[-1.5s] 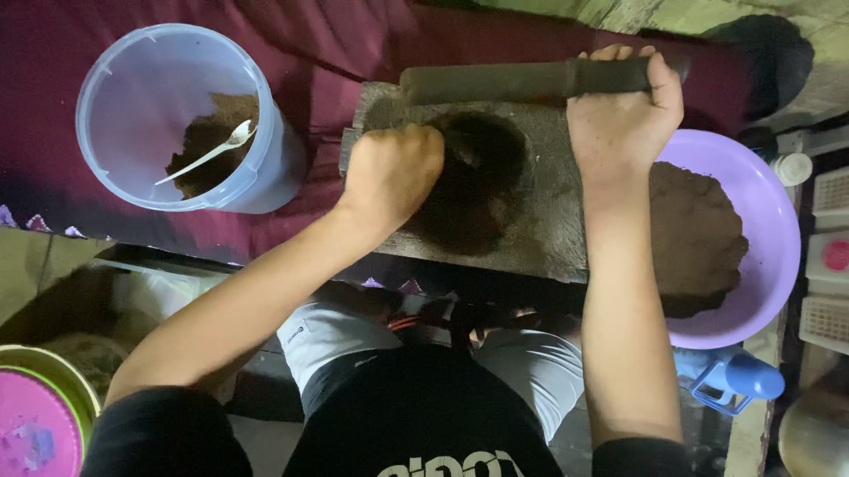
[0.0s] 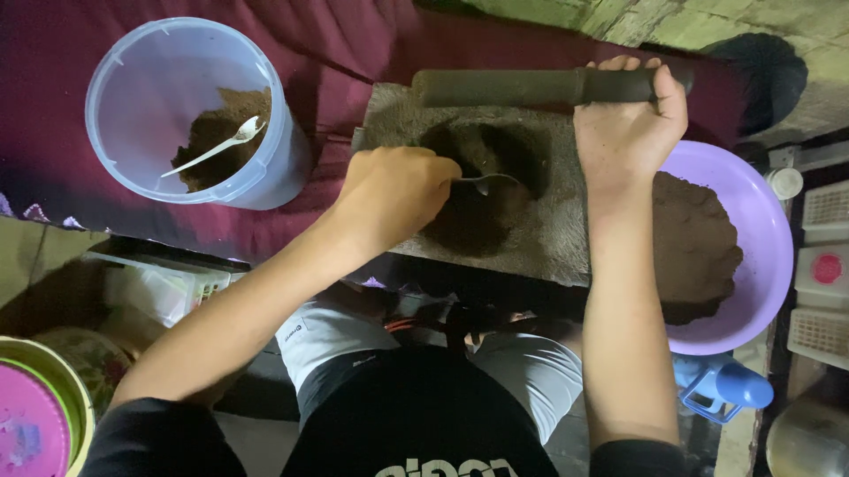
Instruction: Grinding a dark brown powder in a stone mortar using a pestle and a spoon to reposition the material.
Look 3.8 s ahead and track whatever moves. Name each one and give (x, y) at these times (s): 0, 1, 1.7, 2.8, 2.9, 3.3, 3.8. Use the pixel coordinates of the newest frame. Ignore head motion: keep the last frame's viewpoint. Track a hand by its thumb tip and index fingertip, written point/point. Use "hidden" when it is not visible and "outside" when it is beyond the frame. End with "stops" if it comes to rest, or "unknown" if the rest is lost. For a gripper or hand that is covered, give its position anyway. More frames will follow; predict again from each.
metal spoon: (472, 180) hidden (468, 172) (494, 183) (472, 181) (463, 190) hidden
left hand: (435, 180)/(441, 187) (418, 200)/(420, 217) (440, 174)/(444, 173) (449, 170)/(489, 172) (444, 172)/(471, 173) (435, 183)/(471, 184) (440, 183)/(440, 198)

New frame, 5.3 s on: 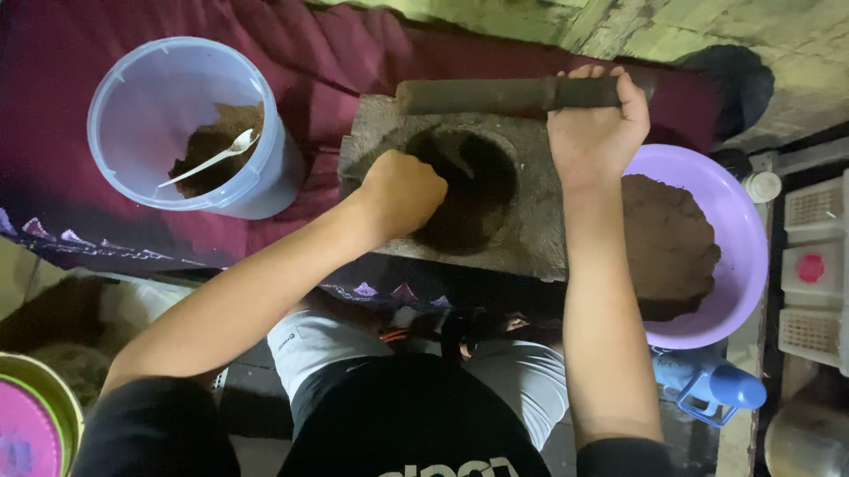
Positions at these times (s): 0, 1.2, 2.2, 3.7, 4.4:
metal spoon: (451, 160) (493, 234) (455, 189) hidden (431, 155)
left hand: (422, 197)/(417, 206) (458, 236)/(491, 227) (434, 206)/(437, 214) (422, 213)/(425, 218) (421, 172)/(429, 132)

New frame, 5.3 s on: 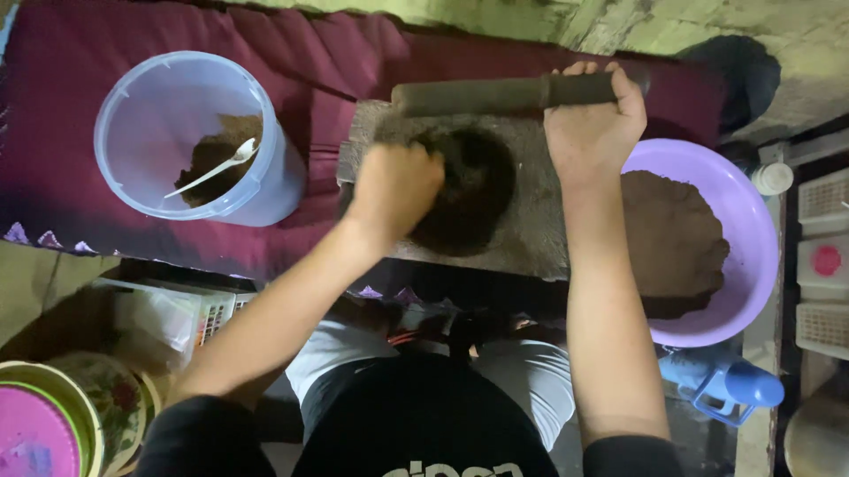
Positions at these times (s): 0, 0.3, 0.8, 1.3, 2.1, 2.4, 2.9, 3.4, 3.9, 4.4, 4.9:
long dark pestle: (520, 93) (522, 96) (523, 92) (525, 106) (566, 216) (509, 202) (499, 226) (536, 250) (518, 258) (525, 256) (505, 249)
metal spoon: (447, 172) (436, 187) (430, 188) hidden hidden hidden hidden (377, 163) (370, 166) hidden hidden
left hand: (425, 169)/(427, 178) (405, 191)/(402, 203) (387, 201)/(407, 193) (413, 167)/(412, 166) (381, 154)/(379, 164) (379, 154)/(376, 166) (389, 158)/(378, 169) (386, 158)/(375, 174) (383, 155)/(377, 170) (389, 159)/(381, 169) (389, 160)/(384, 169)
right hand: (615, 75)/(613, 72) (617, 74)/(614, 74) (616, 74)/(614, 72) (624, 70)/(609, 89) (649, 182)/(647, 196) (519, 172)/(532, 189) (522, 202)/(530, 222) (593, 260)/(599, 270) (569, 268)/(571, 297) (570, 271)/(569, 300) (547, 258)/(549, 291)

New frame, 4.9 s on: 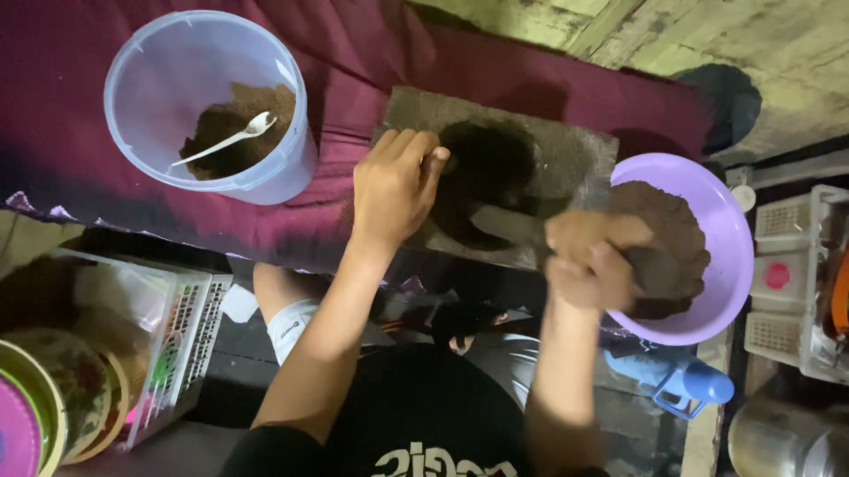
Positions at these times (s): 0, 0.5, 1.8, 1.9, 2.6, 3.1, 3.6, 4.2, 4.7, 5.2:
long dark pestle: (557, 240) (552, 233) (615, 253) (617, 253) (554, 220) (616, 254) (615, 245) (620, 255) (560, 225) (569, 233)
left hand: (443, 145)/(434, 154) (446, 146)/(435, 154) (470, 184)/(455, 185) (469, 176)/(453, 180) (452, 149)/(441, 158) (480, 174)/(464, 179) (478, 175)/(459, 183) (484, 182)/(467, 187) (465, 139)/(444, 150) (469, 144)/(446, 151)
right hand: (603, 250)/(595, 282) (570, 229)/(575, 250) (714, 286)/(710, 290) (714, 283)/(715, 292) (581, 213)/(576, 244) (671, 270)/(681, 283) (671, 262)/(666, 284) (679, 286)/(683, 295) (584, 217)/(588, 222) (620, 226)/(611, 251)

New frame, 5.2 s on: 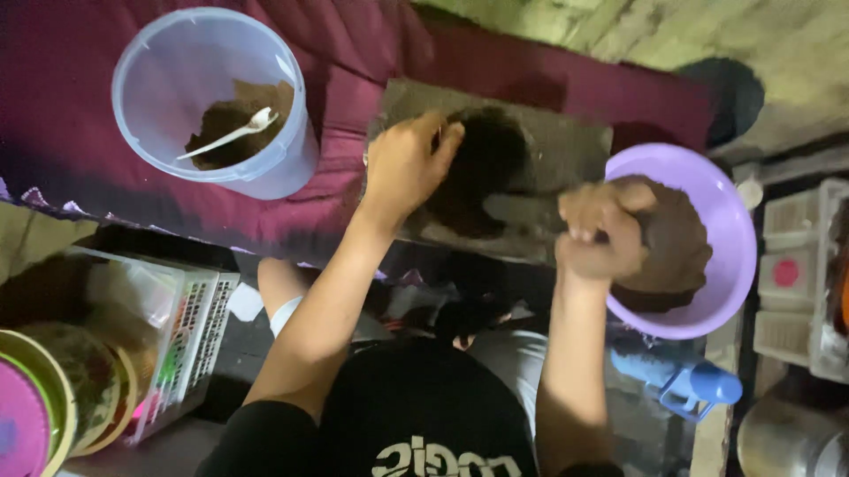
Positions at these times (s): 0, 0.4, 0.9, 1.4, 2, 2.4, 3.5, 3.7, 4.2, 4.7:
long dark pestle: (557, 219) (549, 220) (565, 236) (576, 243) (558, 223) (582, 234) (541, 220) (572, 232) (540, 221) (542, 226)
metal spoon: (439, 125) (439, 122) (436, 120) (433, 119) (437, 124) (434, 126) (454, 136) (452, 135) (446, 132) (441, 128)
left hand: (458, 133)/(437, 141) (450, 133)/(440, 134) (451, 127)/(434, 139) (449, 119)/(447, 117) (453, 122)/(451, 125) (451, 123)/(449, 127) (462, 136)/(457, 135) (459, 155)/(448, 168) (457, 140)/(451, 144) (455, 128)/(443, 138)
right hand: (607, 210)/(599, 236) (594, 219)/(594, 235) (639, 255)/(642, 255) (596, 294)/(646, 281) (581, 226)/(581, 235) (575, 258)/(637, 254) (559, 211)/(579, 220) (584, 228)/(589, 242) (574, 209)/(587, 226) (562, 226)/(568, 232)

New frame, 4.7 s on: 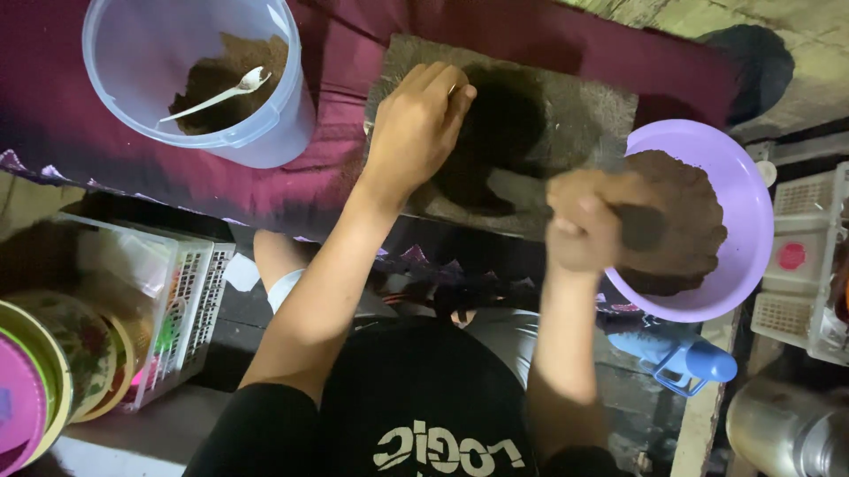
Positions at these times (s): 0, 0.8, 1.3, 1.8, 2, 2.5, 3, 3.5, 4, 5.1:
long dark pestle: (560, 203) (577, 203) (581, 200) (635, 217) (592, 201) (652, 219) (605, 201) (568, 201) (600, 200) (592, 210)
left hand: (469, 89)/(455, 101) (464, 89)/(448, 100) (464, 89)/(445, 106) (463, 89)/(447, 99) (465, 91)/(445, 107) (469, 96)/(444, 111) (469, 93)/(445, 109) (466, 77)/(452, 89) (475, 85)/(462, 83) (470, 87)/(453, 98)
right hand: (583, 203)/(588, 209) (622, 203)/(634, 216) (617, 195)/(606, 214) (760, 246)/(764, 255) (668, 207)/(667, 220) (789, 258)/(764, 274) (697, 212)/(699, 224) (610, 197)/(624, 213) (683, 211)/(687, 227) (604, 234)/(668, 233)

